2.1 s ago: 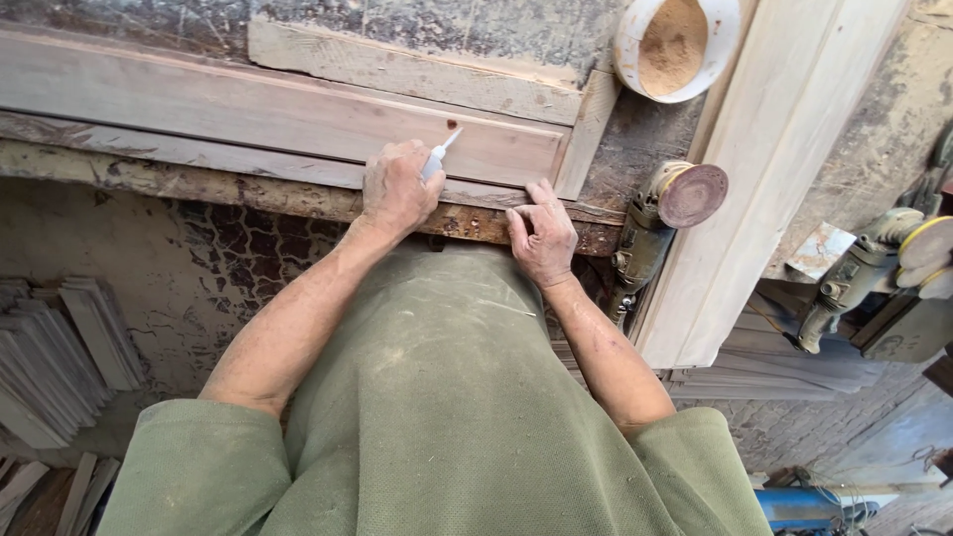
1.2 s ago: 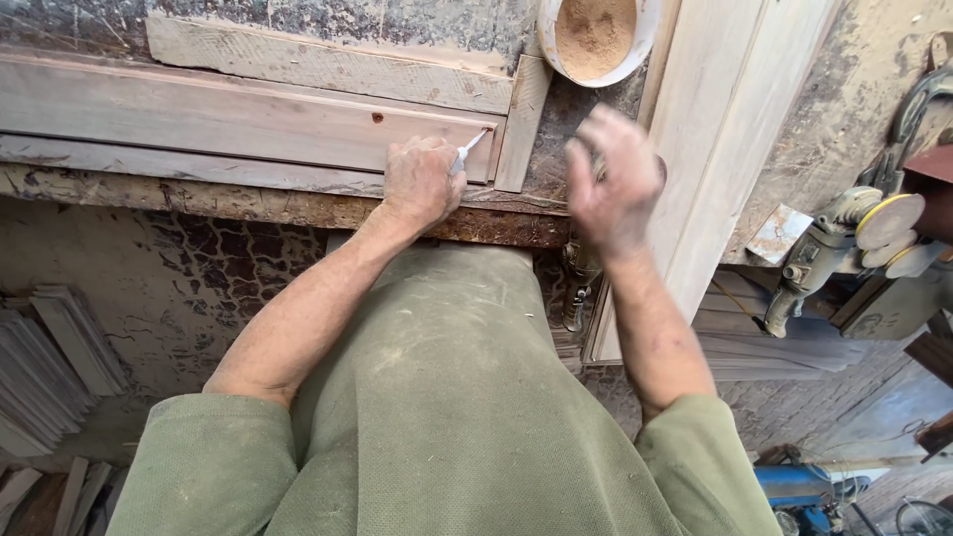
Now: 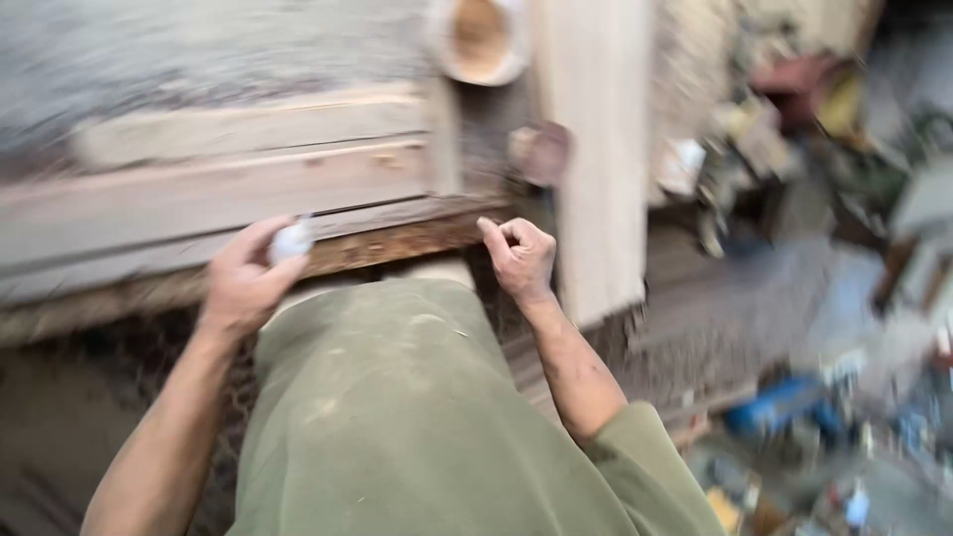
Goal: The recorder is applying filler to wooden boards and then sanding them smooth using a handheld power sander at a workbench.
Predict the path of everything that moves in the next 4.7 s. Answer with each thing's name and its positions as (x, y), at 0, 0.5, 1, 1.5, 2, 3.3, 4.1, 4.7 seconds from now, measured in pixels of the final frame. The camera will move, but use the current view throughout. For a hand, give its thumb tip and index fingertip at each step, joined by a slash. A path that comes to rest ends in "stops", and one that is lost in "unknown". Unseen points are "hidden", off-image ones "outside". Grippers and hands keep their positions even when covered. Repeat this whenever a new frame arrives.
small white glue bottle: (292, 241) (435, 235) (310, 195) (227, 150) (233, 146) (131, 145) (244, 183) (288, 183)
pale blue sandpaper piece: (681, 165) (684, 154) (530, 210) (456, 189) (379, 165) (394, 154) (327, 165) (426, 148)
left hand: (306, 265)/(294, 225) (450, 255)/(437, 224) (325, 202)/(313, 177) (247, 155)/(225, 158) (253, 150)/(232, 155) (158, 153)/(132, 137) (258, 187)/(245, 189) (294, 187)/(287, 191)
right hand: (482, 226)/(494, 245) (659, 166)/(682, 162) (523, 230)/(528, 235) (449, 202)/(452, 188) (386, 192)/(381, 156) (380, 187)/(384, 155) (349, 191)/(329, 166) (425, 176)/(422, 142)

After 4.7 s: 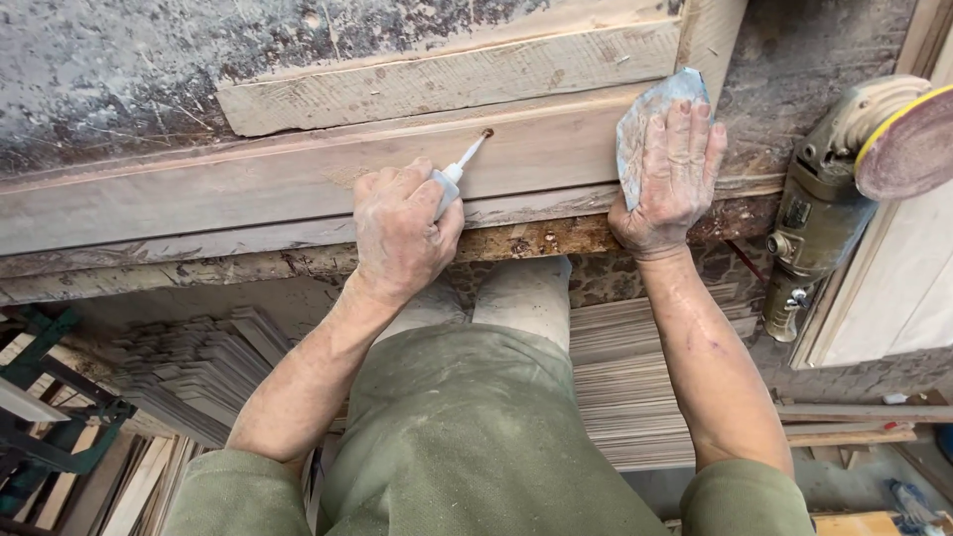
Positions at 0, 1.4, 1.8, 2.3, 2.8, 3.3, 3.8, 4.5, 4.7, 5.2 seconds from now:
small white glue bottle: (445, 186) (604, 167) (517, 208) (476, 193) (311, 315) (84, 356) outside outside outside outside
pale blue sandpaper piece: (657, 131) (762, 129) (752, 130) (722, 137) (446, 222) outside outside outside stops
left hand: (453, 192)/(443, 199) (609, 176)/(606, 173) (532, 215)/(519, 206) (490, 205)/(478, 203) (327, 313)/(311, 306) (85, 352)/(89, 352) outside outside outside outside
right hand: (639, 163)/(650, 113) (687, 166)/(739, 114) (702, 156)/(735, 105) (693, 164)/(724, 112) (500, 222)/(468, 187) (92, 277)/(21, 248) (52, 245)/outside (43, 243)/outside (41, 243)/outside (31, 237)/outside

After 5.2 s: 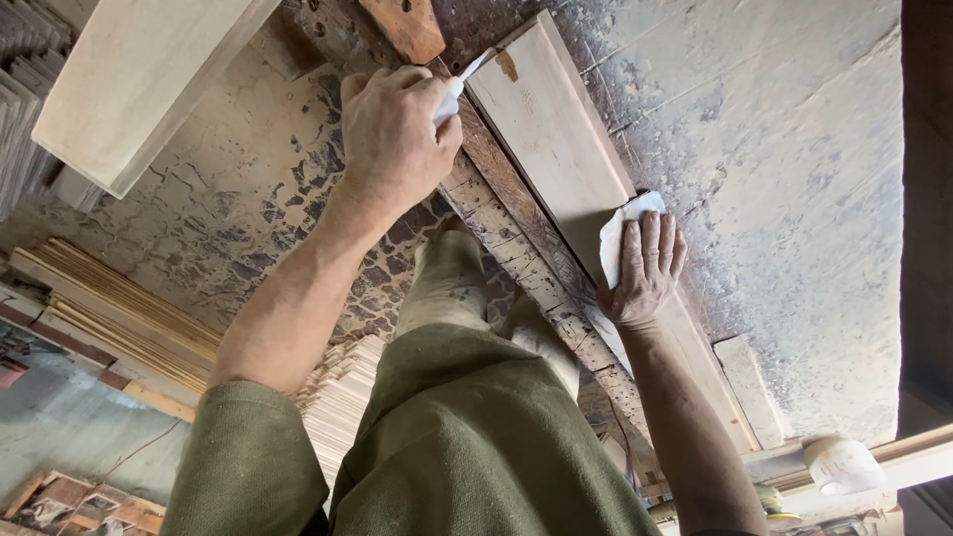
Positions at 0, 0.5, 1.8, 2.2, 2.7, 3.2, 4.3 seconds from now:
small white glue bottle: (448, 98) (456, 150) (655, 421) (673, 487) (792, 529) (839, 493) (833, 478)
pale blue sandpaper piece: (628, 231) (630, 228) (637, 385) (730, 435) (747, 535) outside outside
olive green power sander: (720, 502) (720, 502) (720, 502) (720, 502) (720, 502) (724, 498) (661, 476)
left hand: (451, 114)/(448, 101) (457, 157)/(455, 153) (661, 443)/(669, 432) (680, 506)/(689, 497) outside (838, 492)/(847, 494) outside
right hand: (610, 253)/(630, 222) (607, 252)/(629, 220) (627, 413)/(655, 407) (715, 456)/(742, 451) outside (723, 530)/outside outside/(693, 505)

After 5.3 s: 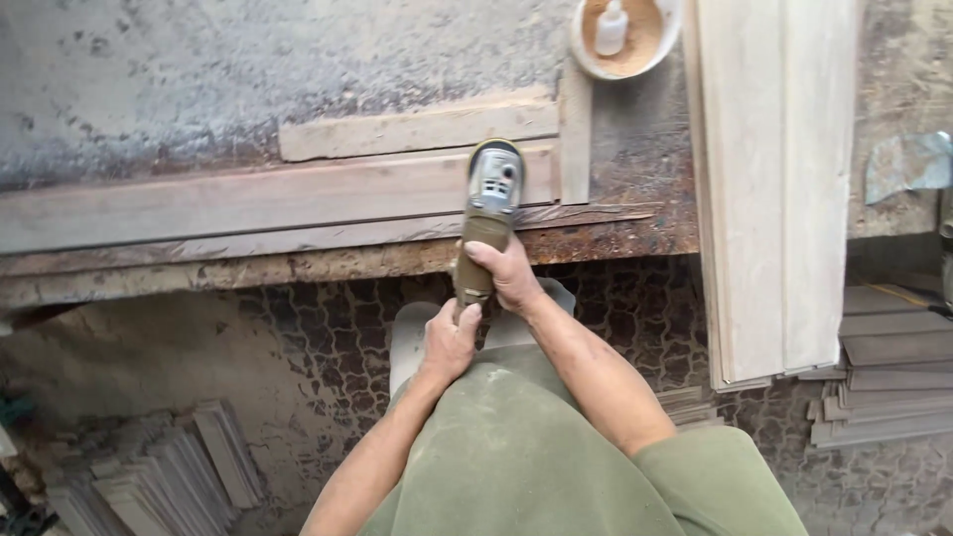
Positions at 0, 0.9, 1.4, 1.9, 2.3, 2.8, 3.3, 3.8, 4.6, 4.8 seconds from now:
olive green power sander: (485, 226) (397, 238) (427, 237) (513, 216) (502, 227) (484, 242) (474, 245) (371, 257) (474, 217) (382, 219)
left hand: (476, 303)/(473, 314) (407, 314)/(412, 327) (432, 318)/(432, 335) (493, 297)/(483, 305) (484, 309)/(474, 316) (470, 319)/(461, 328) (463, 325)/(458, 330) (354, 341)/(353, 350) (398, 298)/(397, 303) (310, 304)/(318, 317)
right hand: (461, 247)/(470, 227) (372, 267)/(387, 240) (397, 266)/(414, 241) (482, 235)/(494, 214) (470, 251)/(482, 229) (450, 264)/(466, 240) (442, 275)/(454, 251) (329, 294)/(341, 271) (455, 230)/(456, 212) (349, 244)/(357, 224)

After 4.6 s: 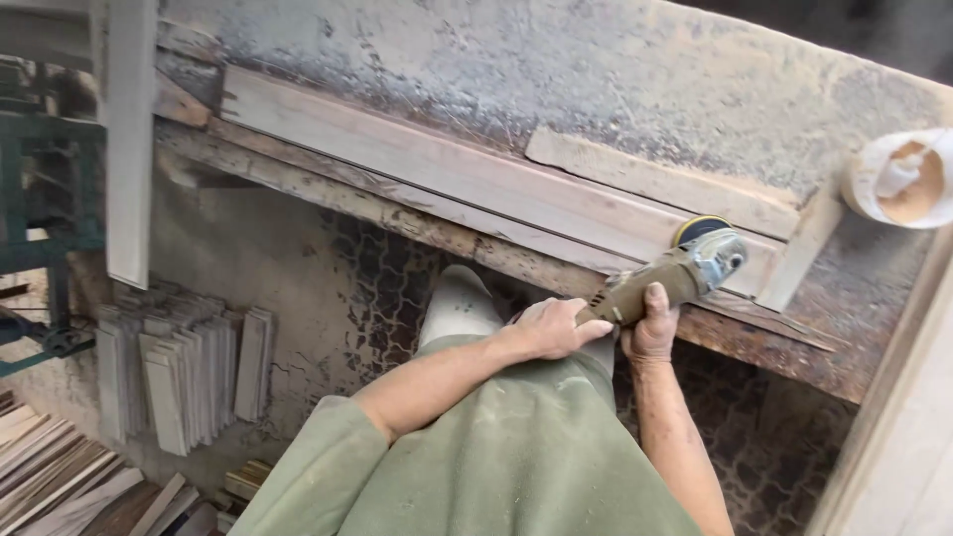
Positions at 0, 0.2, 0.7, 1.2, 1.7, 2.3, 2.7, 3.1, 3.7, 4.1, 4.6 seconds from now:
olive green power sander: (666, 278) (572, 240) (279, 153) (234, 154) (552, 243) (596, 268) (353, 193) (207, 146) (195, 146) (220, 152) (376, 200)
left hand: (606, 326)/(578, 325) (515, 294)/(496, 304) (269, 221)/(281, 240) (230, 218)/(236, 257) (494, 296)/(479, 298) (530, 312)/(515, 308) (321, 255)/(325, 272) (209, 214)/(231, 239) (203, 216)/(220, 243) (214, 224)/(237, 248) (345, 263)/(337, 280)
right hand: (651, 283)/(651, 266) (550, 253)/(557, 238) (244, 173)/(261, 159) (213, 176)/(239, 164) (523, 254)/(528, 241) (590, 275)/(591, 257) (338, 211)/(348, 200) (181, 172)/(199, 156) (164, 172)/(179, 160) (187, 179)/(202, 167) (346, 218)/(361, 207)

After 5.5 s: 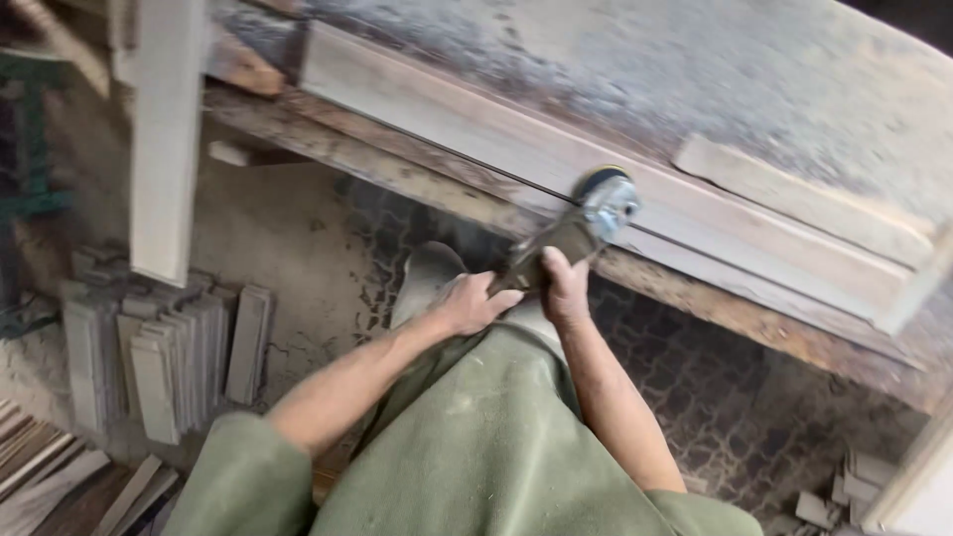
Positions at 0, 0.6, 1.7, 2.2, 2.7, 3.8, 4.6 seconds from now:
olive green power sander: (570, 238) (344, 170) (382, 161) (798, 314) (755, 408) outside outside
long pale wooden board: (610, 179) (610, 179) (610, 179) (610, 179) (610, 179) (610, 179) (651, 209)
left hand: (524, 299)/(496, 303) (347, 251)/(355, 295) (387, 237)/(386, 276) (744, 370)/(692, 361) (657, 443)/(659, 417) (566, 386)/(552, 355) (716, 229)/(673, 191)
right hand: (543, 249)/(547, 230) (314, 204)/(333, 187) (346, 181)/(362, 169) (769, 315)/(761, 302) (725, 421)/(732, 400) (896, 412)/(951, 415) (940, 395)/outside

